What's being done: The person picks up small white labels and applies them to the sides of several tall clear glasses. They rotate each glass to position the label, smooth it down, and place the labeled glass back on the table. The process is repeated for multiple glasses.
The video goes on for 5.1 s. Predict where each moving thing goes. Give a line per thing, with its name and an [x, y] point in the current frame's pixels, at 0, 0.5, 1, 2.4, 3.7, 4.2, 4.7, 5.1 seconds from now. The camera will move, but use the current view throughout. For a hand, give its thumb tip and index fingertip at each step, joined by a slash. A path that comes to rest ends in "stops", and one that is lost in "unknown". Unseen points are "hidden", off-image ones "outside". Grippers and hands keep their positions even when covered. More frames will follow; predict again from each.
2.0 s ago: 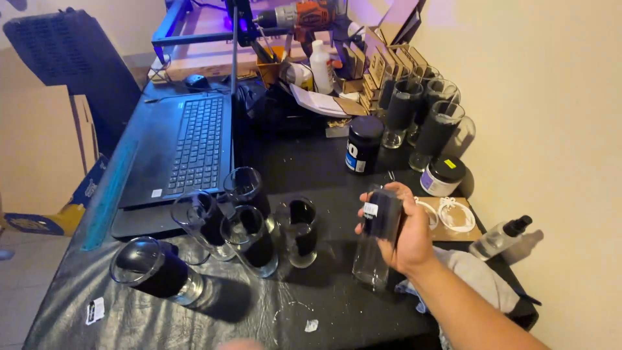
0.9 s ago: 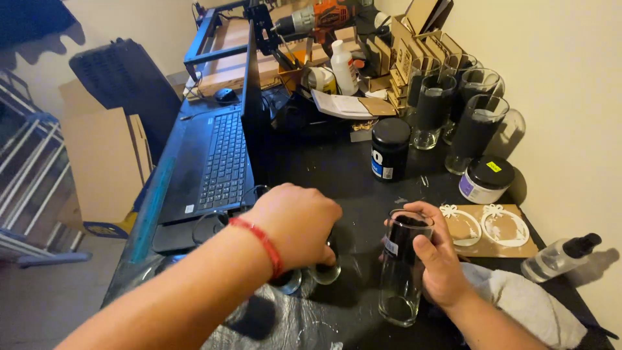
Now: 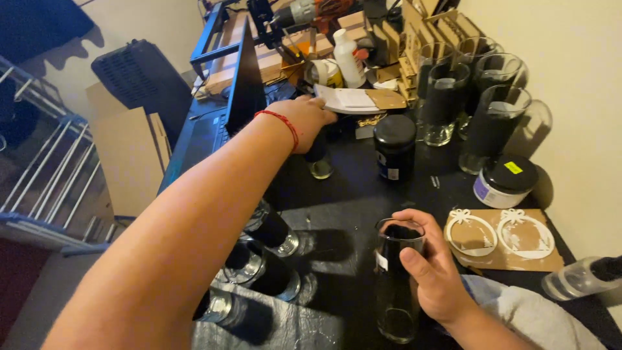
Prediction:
tall clear glass: [399, 280] [399, 281] [400, 283] [318, 308] [310, 310] [313, 312] stops
tall glass with black patch: [262, 271] [263, 280] [296, 234] [332, 202] stops
small white label: [382, 262] [382, 262] [384, 267] [303, 285] [294, 297] [294, 301] stops
left hand: [303, 138]/[337, 120] [258, 262]/[257, 237] [293, 251]/[280, 255] [292, 292]/[291, 290] [288, 305]/[289, 297] [290, 315]/[291, 295] [292, 314]/[296, 299] [291, 319]/[293, 298]
right hand: [403, 249]/[395, 219] [404, 252]/[398, 220] [408, 260]/[401, 223] [323, 276]/[315, 245] [310, 302]/[319, 244] [316, 306]/[323, 245] stops

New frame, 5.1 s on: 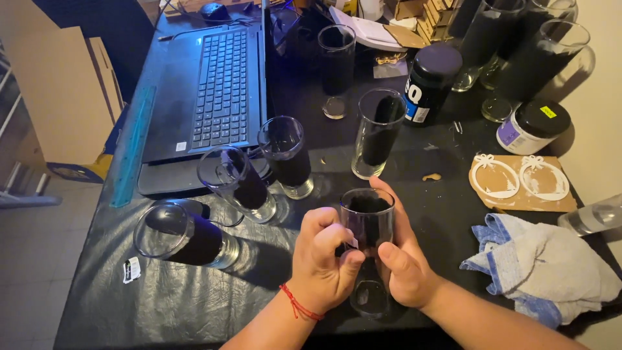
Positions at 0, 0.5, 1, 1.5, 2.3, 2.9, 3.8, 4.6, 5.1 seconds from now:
tall clear glass: [368, 251] [367, 249] [384, 216] [366, 230] [363, 247] [368, 243] [369, 201] [366, 205] [363, 207]
small white label: [352, 241] hidden hidden hidden hidden hidden [349, 213] [344, 209] [339, 211]
left hand: [354, 255]/[347, 234] [354, 249]/[349, 235] [352, 229]/[352, 226] [340, 244]/[341, 245] [345, 247]/[332, 257] [350, 243]/[350, 246] [342, 216]/[346, 221] [338, 208]/[339, 212] [337, 212]/[340, 220]
right hand: [384, 243]/[371, 184] [379, 237]/[369, 181] [377, 244]/[411, 181] [353, 247]/[386, 199] [364, 267]/[374, 221] [369, 254]/[384, 221] [370, 226]/[380, 167] [343, 239]/[363, 175] [340, 248]/[357, 182]

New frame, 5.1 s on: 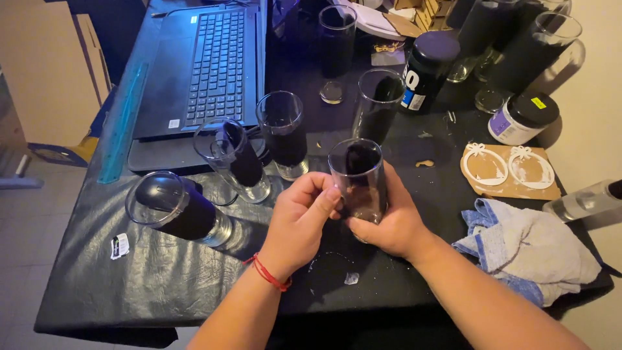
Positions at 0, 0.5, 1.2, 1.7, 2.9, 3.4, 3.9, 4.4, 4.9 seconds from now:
tall clear glass: [360, 187] [361, 193] [362, 197] [363, 199] [365, 195] [370, 203] [374, 203] [386, 193] [381, 207]
small white label: [337, 188] [341, 190] [342, 192] [341, 196] [337, 186] [341, 189] [341, 189] [342, 196] [292, 307]
left hand: [335, 188]/[337, 196] [335, 187]/[338, 201] [336, 192]/[340, 203] [332, 193]/[336, 202] [331, 187]/[339, 195] [328, 191]/[337, 197] [327, 191]/[337, 199] [332, 199]/[341, 209] [279, 318]/[285, 305]
right hand: [335, 227]/[355, 162] [342, 231]/[348, 173] [354, 231]/[348, 178] [360, 232]/[350, 187] [356, 225]/[353, 188] [381, 222]/[358, 197] [389, 219]/[351, 203] [403, 203]/[348, 181] [398, 226]/[355, 179]

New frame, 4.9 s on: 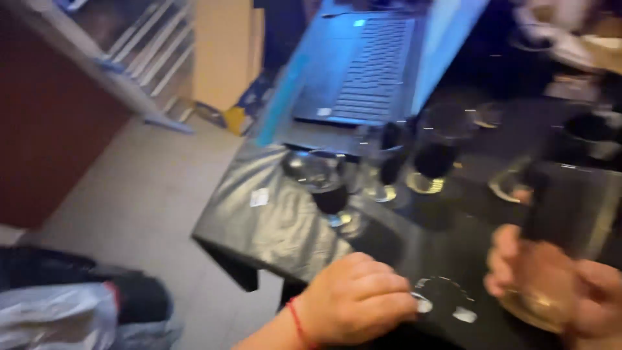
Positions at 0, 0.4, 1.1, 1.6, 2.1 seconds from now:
tall clear glass: [554, 248] [519, 250] [517, 249] [525, 233] [522, 205]
small white label: [422, 304] [254, 199] [260, 195] hidden hidden
left hand: [408, 309]/[414, 300] [245, 196]/[243, 210] [264, 202]/[256, 204] [282, 236]/[269, 191] [302, 228]/[282, 184]
right hand: [579, 275]/[520, 209] [546, 268]/[499, 204] [526, 273]/[484, 210] [473, 255]/[508, 206] [473, 234]/[518, 190]

